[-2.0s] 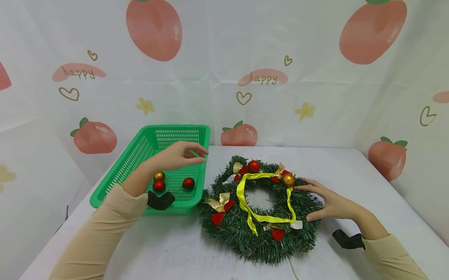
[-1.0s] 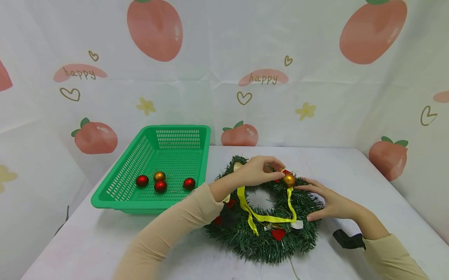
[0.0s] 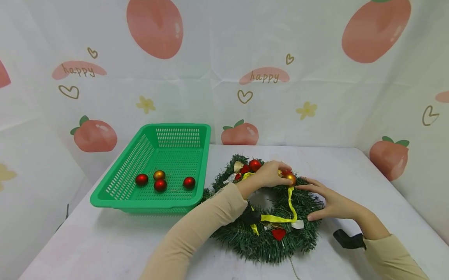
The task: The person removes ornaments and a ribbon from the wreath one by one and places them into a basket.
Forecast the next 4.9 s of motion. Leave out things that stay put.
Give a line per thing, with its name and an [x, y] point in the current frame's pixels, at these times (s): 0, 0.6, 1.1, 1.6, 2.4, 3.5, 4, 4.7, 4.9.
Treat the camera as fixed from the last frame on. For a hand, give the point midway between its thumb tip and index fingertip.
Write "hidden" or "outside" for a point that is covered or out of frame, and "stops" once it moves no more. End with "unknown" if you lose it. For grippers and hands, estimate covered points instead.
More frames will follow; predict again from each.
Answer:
gold ball ornament: [290, 179] [290, 179] [290, 176] [281, 176] [260, 176] [212, 164] [191, 158] [178, 164] [176, 168]
left hand: [292, 177] [292, 179] [290, 176] [282, 177] [260, 177] [210, 164] [189, 159] [175, 165] [172, 168]

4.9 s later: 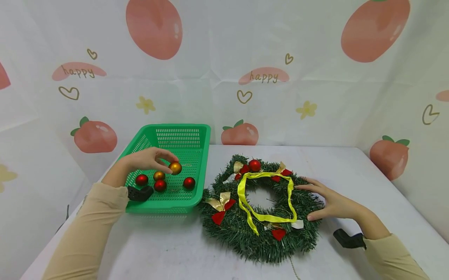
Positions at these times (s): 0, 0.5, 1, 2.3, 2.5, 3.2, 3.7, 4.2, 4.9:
gold ball ornament: [175, 168] [173, 174] [187, 199] stops
red ball ornament: [254, 166] [254, 166] [254, 166] [254, 166] [254, 166] [255, 165] [255, 165] [254, 160] [245, 162]
left hand: [172, 168] [170, 173] [180, 158] [255, 157] [256, 156] [256, 165] [255, 166] [254, 160] [244, 163]

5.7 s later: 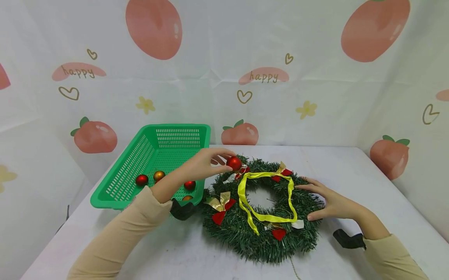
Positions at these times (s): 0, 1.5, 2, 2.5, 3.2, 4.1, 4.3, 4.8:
red ball ornament: [234, 163] [193, 157] [182, 159] [177, 164] [174, 173] [173, 195] stops
left hand: [232, 164] [188, 158] [178, 159] [174, 164] [171, 173] [169, 178] [171, 170] [202, 169]

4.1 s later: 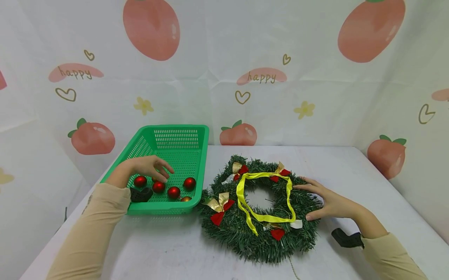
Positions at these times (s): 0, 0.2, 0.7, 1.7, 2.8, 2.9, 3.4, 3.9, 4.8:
yellow ribbon: [265, 201] [265, 201] [265, 201] [265, 201] [264, 200] [264, 199] [263, 195] [258, 184] [232, 169]
left hand: [167, 179] [170, 171] [200, 169] [248, 210] [245, 212] [244, 211] [243, 200] [238, 181] [221, 146]

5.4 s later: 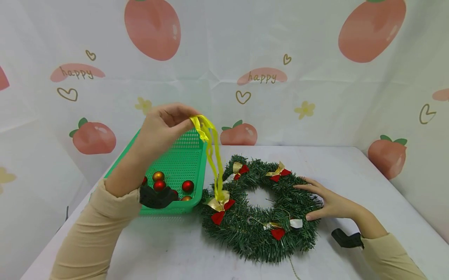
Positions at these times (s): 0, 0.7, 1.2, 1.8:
yellow ribbon: [213, 153] [167, 127] [165, 149] [160, 174]
left hand: [196, 119] [142, 89] [146, 118] [149, 156]

